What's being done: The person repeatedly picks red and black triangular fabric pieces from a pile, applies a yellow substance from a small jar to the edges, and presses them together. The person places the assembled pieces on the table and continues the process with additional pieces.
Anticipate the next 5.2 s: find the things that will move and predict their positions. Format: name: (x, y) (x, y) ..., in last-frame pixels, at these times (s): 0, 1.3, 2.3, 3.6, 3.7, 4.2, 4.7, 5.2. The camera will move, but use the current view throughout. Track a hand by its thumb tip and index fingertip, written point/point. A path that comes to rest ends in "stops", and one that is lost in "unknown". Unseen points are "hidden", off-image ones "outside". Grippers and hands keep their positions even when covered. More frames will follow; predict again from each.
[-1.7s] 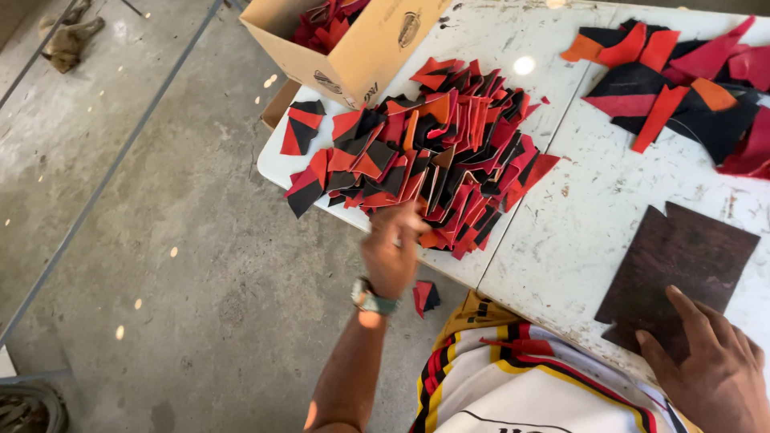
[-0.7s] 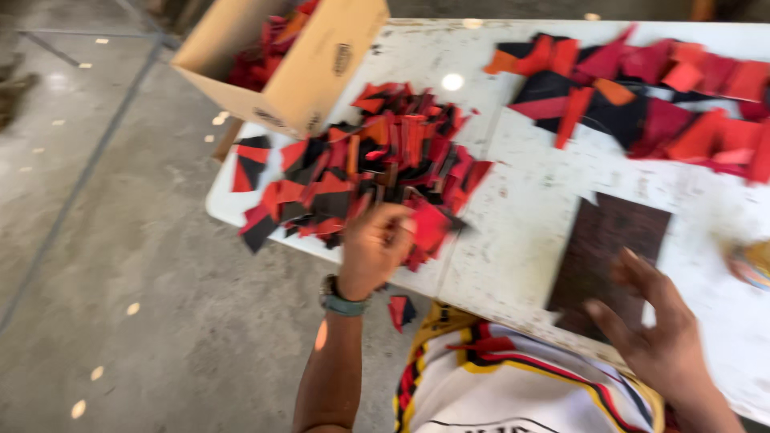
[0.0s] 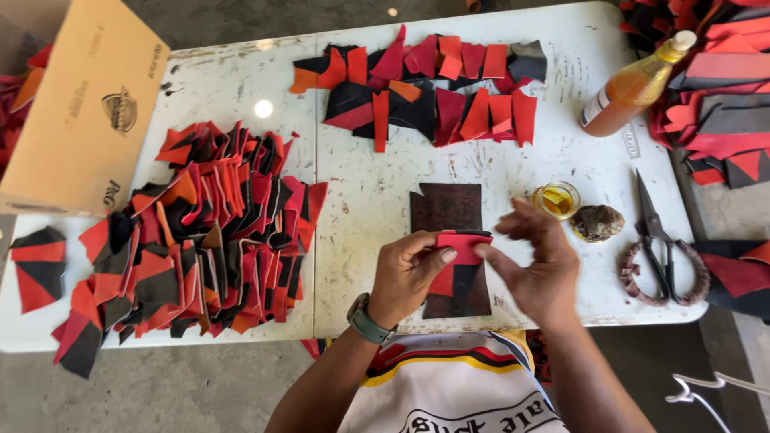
crimson and black patchwork piece: (457, 262) (455, 242) (468, 260) (471, 237) (471, 235) (463, 236) (464, 232) (458, 241)
left hand: (455, 251)/(456, 242) (458, 226)/(445, 220) (472, 245)/(469, 221) (458, 245)/(450, 243) (454, 241)/(449, 241) (458, 241)/(449, 237) (457, 230)/(449, 228) (446, 227)/(446, 225)
right hand: (481, 248)/(518, 201) (555, 252)/(583, 204) (492, 271)/(512, 219) (496, 282)/(502, 224) (497, 271)/(509, 215) (478, 291)/(488, 226) (514, 257)/(529, 223) (556, 229)/(561, 213)

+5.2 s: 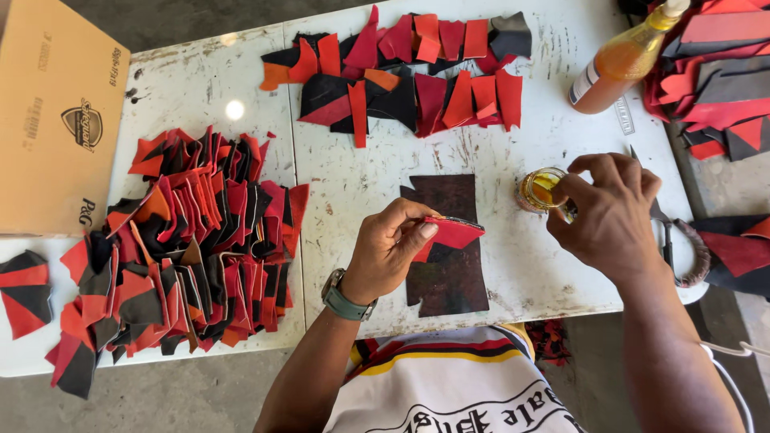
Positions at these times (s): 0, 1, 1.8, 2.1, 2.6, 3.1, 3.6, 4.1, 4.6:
crimson and black patchwork piece: (448, 237) (453, 259) (454, 276) (450, 270) (453, 248) (440, 245) (430, 248) (347, 207) (342, 110)
left hand: (434, 224)/(435, 220) (442, 248)/(437, 243) (450, 263)/(427, 260) (448, 256)/(428, 254) (428, 249)/(425, 250) (439, 242)/(429, 239) (430, 230)/(419, 228) (346, 200)/(339, 191) (348, 108)/(350, 90)
right hand: (550, 215)/(555, 197) (485, 288)/(485, 240) (479, 283)/(508, 212) (467, 275)/(500, 207) (503, 280)/(498, 214) (458, 322)/(449, 268) (481, 277)/(497, 225) (480, 254)/(486, 208) (457, 256)/(464, 220)

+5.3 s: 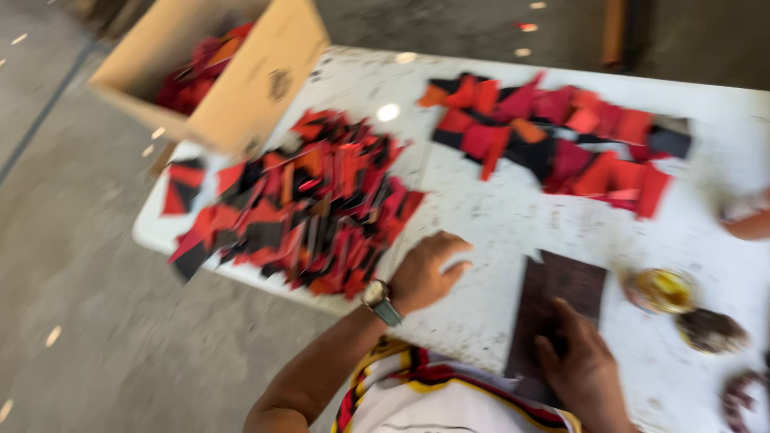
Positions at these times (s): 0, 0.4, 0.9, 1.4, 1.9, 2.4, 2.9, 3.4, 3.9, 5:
red and black patchwork piece: (261, 225) (261, 225) (272, 214) (194, 211) (545, 303) (563, 315) (520, 307) (536, 311) (559, 309) (545, 316)
dark brown notched mat: (553, 327) (581, 309) (581, 308) (579, 310) (574, 336) stops
left hand: (469, 265)/(470, 246) (315, 233)/(312, 227) (299, 229)/(289, 221) (196, 220)/(191, 214) (523, 304)/(531, 291) (543, 302)/(550, 294) (502, 290)/(511, 285) (516, 290)/(527, 281) (538, 284)/(534, 263) (532, 292)/(535, 272)
right hand: (542, 340)/(561, 302) (554, 326)/(570, 296) (542, 325)/(557, 289) (542, 326)/(560, 292) (539, 306)/(589, 260) (573, 327)/(647, 279) (614, 321)/(637, 295) (653, 359)/(681, 333) (556, 351)/(612, 321) (587, 389)/(631, 328)

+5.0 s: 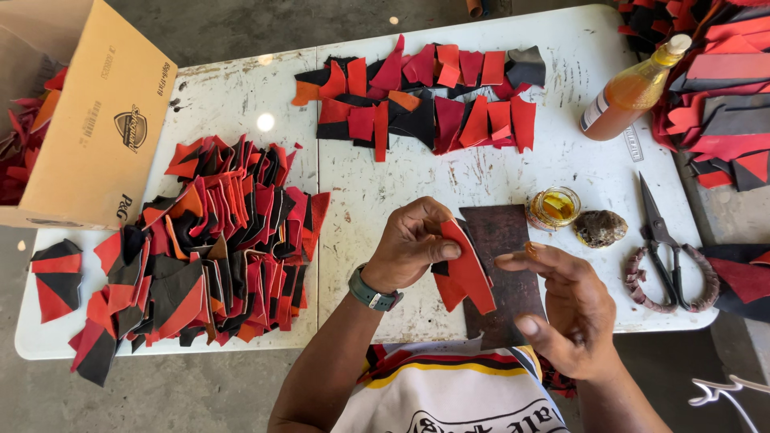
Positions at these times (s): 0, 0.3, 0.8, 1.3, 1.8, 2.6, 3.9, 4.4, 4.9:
red and black patchwork piece: (462, 269) (458, 265) (452, 255) (450, 289) (443, 296) (434, 297) (465, 297) (458, 295) (459, 274)
left hand: (452, 249)/(450, 229) (456, 248)/(459, 224) (442, 235)/(439, 221) (445, 264)/(449, 248) (442, 273)/(445, 258) (429, 280)/(428, 263) (469, 280)/(468, 265) (459, 272)/(459, 258) (451, 257)/(448, 242)
right hand: (519, 318)/(535, 251) (479, 290)/(506, 237) (483, 282)/(510, 247) (493, 312)/(475, 248) (482, 299)/(471, 234) (553, 234)/(567, 195) (504, 314)/(499, 256) (489, 327)/(482, 272) (482, 320)/(503, 255)

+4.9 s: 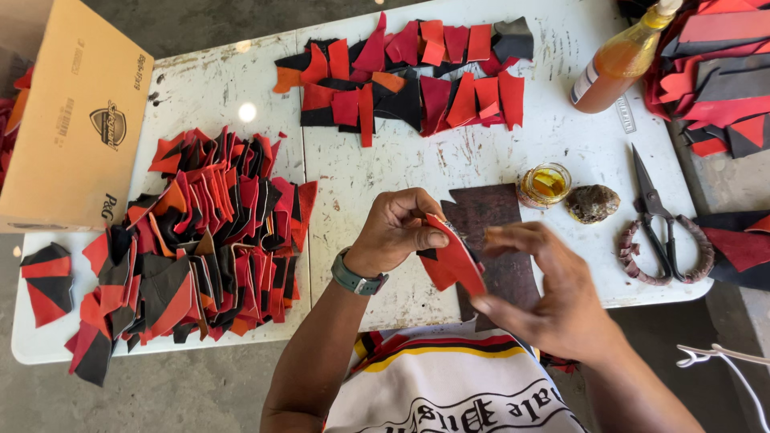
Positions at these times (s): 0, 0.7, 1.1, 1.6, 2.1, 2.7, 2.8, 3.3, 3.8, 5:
red and black patchwork piece: (451, 257) (450, 249) (446, 251) (445, 234) (449, 245) (445, 247) (445, 249) (443, 250) (445, 249) (465, 281)
left hand: (442, 240)/(439, 226) (452, 242)/(430, 229) (442, 245)/(419, 233) (439, 238)/(427, 230) (448, 253)/(437, 248) (449, 254)/(428, 253) (447, 258)/(430, 253) (440, 259)/(430, 253) (444, 254)/(430, 248) (459, 274)/(451, 257)
right hand: (474, 302)/(494, 236) (477, 287)/(482, 239) (475, 290)/(486, 230) (555, 213)/(554, 186) (494, 290)/(483, 222) (505, 273)/(505, 211) (499, 281)/(496, 216) (484, 285)/(477, 218) (469, 294)/(470, 228) (479, 318)/(456, 256)

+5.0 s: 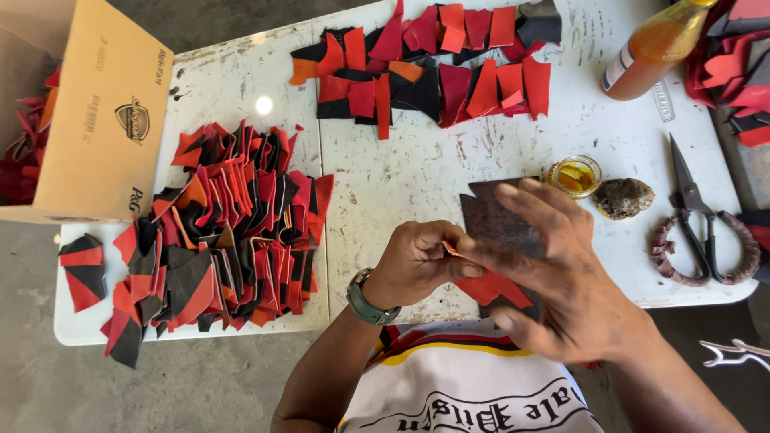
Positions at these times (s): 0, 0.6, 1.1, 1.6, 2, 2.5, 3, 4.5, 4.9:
red and black patchwork piece: (484, 279) (474, 276) (460, 267) (454, 254) (454, 250) (450, 239) (460, 241) (363, 202) (323, 174)
left hand: (477, 271)/(470, 254) (460, 265)/(460, 248) (452, 256)/(439, 243) (444, 249)/(424, 237) (439, 245)/(421, 234) (444, 242)/(430, 234) (452, 239)/(434, 247) (363, 188)/(360, 181) (331, 160)/(325, 149)
right hand: (498, 320)/(474, 255) (503, 312)/(488, 250) (502, 319)/(492, 260) (526, 326)/(512, 269) (515, 312)/(515, 272) (573, 206)/(575, 185) (509, 288)/(514, 209) (541, 250)/(544, 206) (503, 252)/(514, 208)

